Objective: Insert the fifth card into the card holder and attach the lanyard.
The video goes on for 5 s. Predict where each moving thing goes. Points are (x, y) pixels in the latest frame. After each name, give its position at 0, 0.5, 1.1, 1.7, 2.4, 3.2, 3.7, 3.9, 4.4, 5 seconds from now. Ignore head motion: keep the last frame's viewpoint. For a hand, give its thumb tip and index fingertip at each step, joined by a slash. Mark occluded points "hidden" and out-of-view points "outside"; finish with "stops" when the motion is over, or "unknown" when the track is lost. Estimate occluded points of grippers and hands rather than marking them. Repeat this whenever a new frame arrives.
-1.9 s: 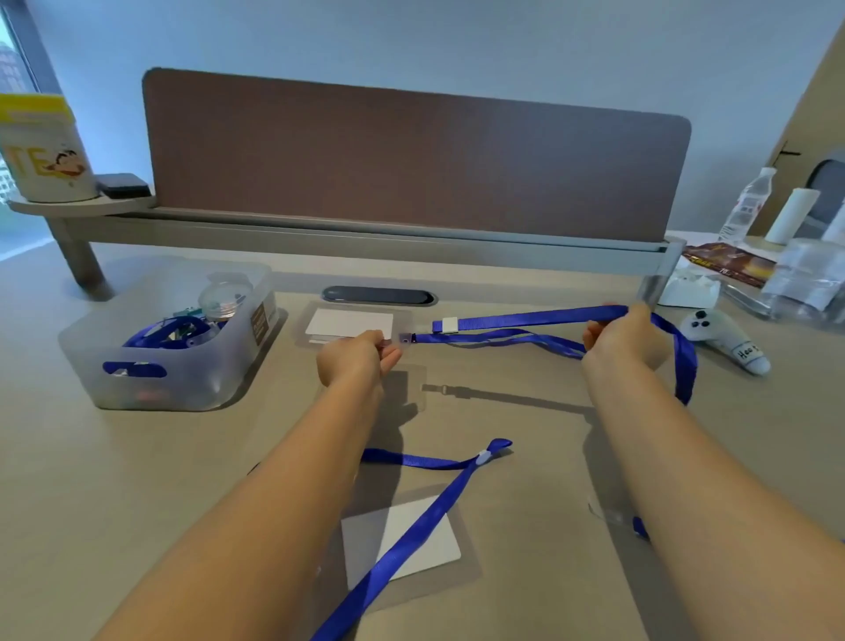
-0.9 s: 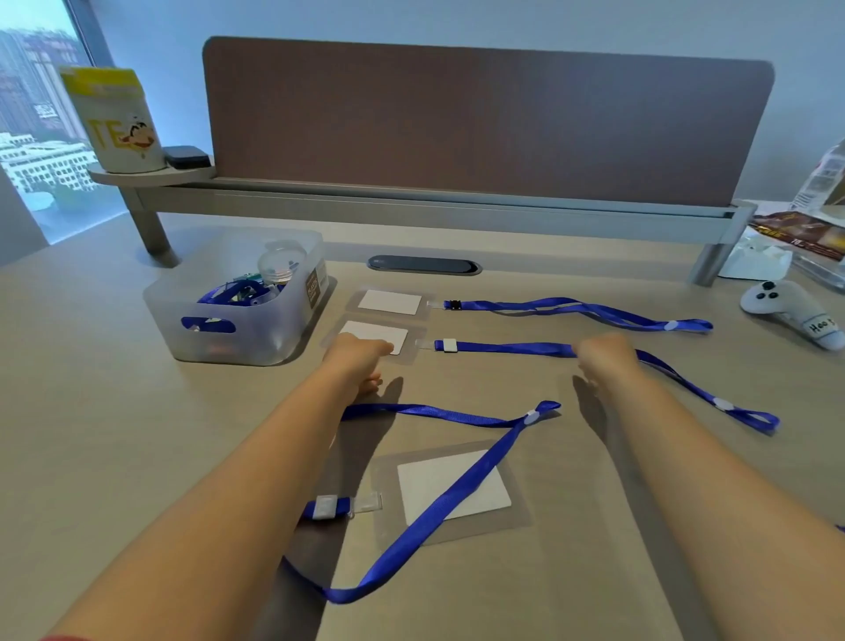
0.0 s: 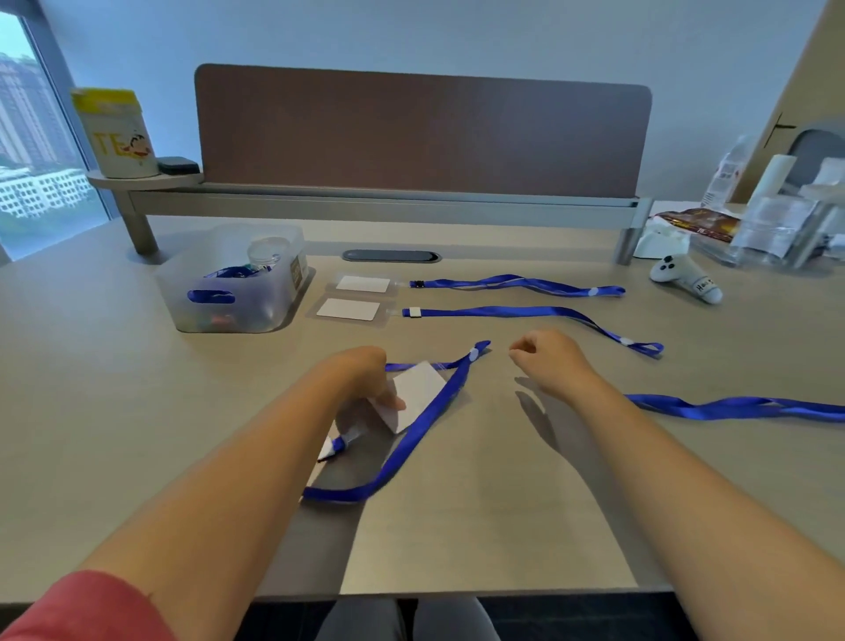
clear card holder with white card: (411, 394) (408, 250) (382, 276) (423, 323) (399, 341) (418, 359) (394, 340) (406, 351) (412, 334) (388, 276)
blue lanyard: (420, 430) (394, 392) (446, 397) (498, 400) (477, 400) (471, 393) (463, 386) (463, 387) (463, 379) (474, 385)
left hand: (401, 400)/(378, 376) (376, 258)/(386, 256) (399, 285)/(400, 291) (423, 316)/(431, 260) (424, 290)/(433, 262) (427, 296)/(430, 281) (411, 270)/(415, 279) (404, 274)/(419, 286) (401, 260)/(419, 270) (378, 274)/(382, 273)
right hand: (514, 345)/(506, 346) (478, 331)/(471, 333) (439, 296)/(424, 306) (435, 310)/(429, 314) (428, 305)/(425, 321) (425, 304)/(418, 302) (417, 279)/(412, 278) (411, 276)/(405, 275) (418, 271)/(409, 275) (421, 280)/(417, 289)

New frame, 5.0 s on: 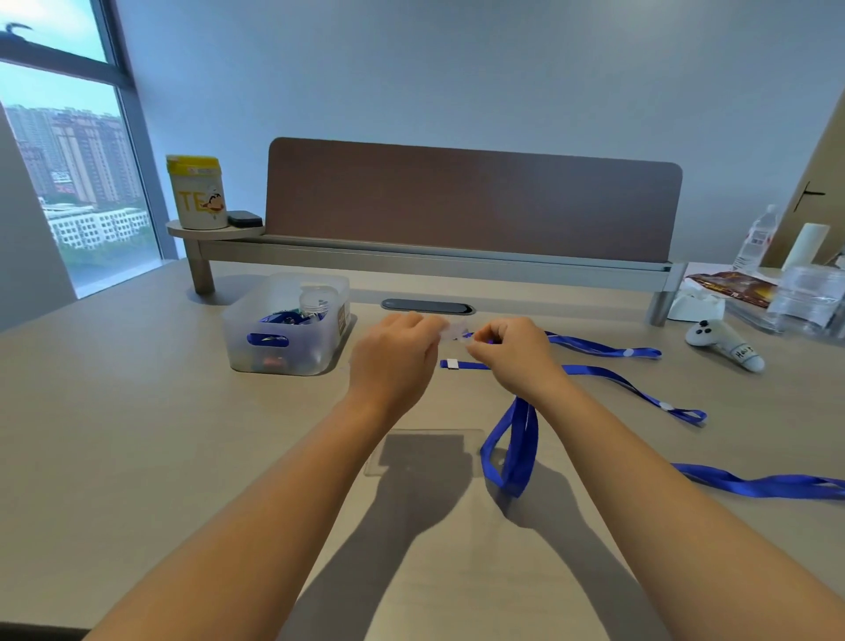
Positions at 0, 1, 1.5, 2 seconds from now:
clear card holder with white card: (445, 334) (410, 387) (291, 364) (217, 327)
blue lanyard: (514, 441) (516, 458) (362, 360) (299, 296)
left hand: (433, 331)/(436, 329) (410, 363)/(411, 351) (277, 321)/(286, 322) (199, 284)/(203, 286)
right hand: (471, 338)/(465, 346) (488, 418)/(497, 418) (381, 323)/(383, 328) (300, 268)/(298, 271)

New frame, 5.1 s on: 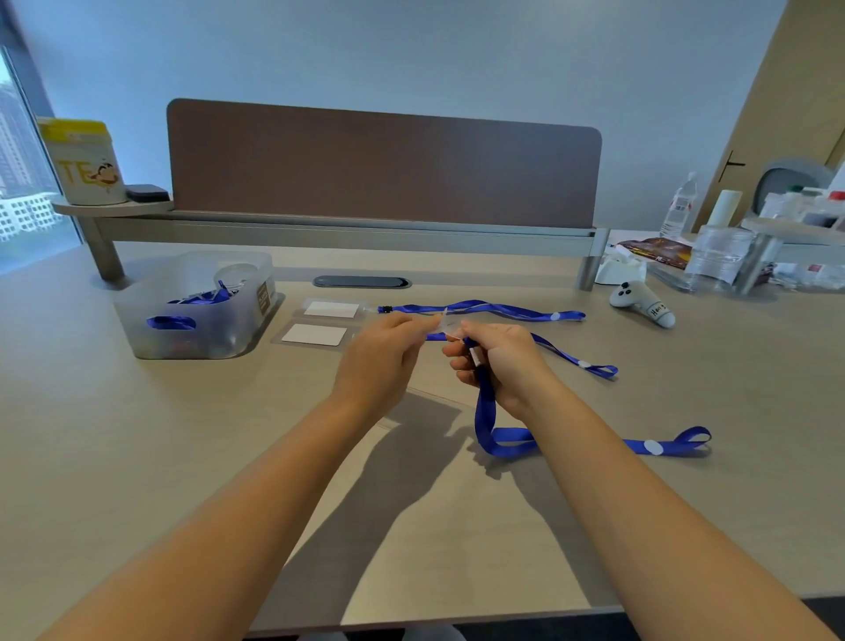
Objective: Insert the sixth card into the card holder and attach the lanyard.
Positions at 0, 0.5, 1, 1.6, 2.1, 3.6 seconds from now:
clear card holder with white card: (430, 330) (379, 330) (413, 373) (412, 373) (421, 378) (318, 366)
blue lanyard: (518, 443) (588, 442) (575, 437) (582, 428) (582, 424) (570, 413)
left hand: (423, 332)/(436, 311) (397, 407)/(421, 374) (421, 374)/(421, 359) (409, 391)/(407, 390) (407, 390)/(401, 392) (334, 370)/(334, 375)
right hand: (457, 321)/(443, 339) (435, 357)/(432, 376) (427, 378)/(415, 388) (419, 399)/(413, 404) (417, 393)/(411, 396) (451, 353)/(430, 352)

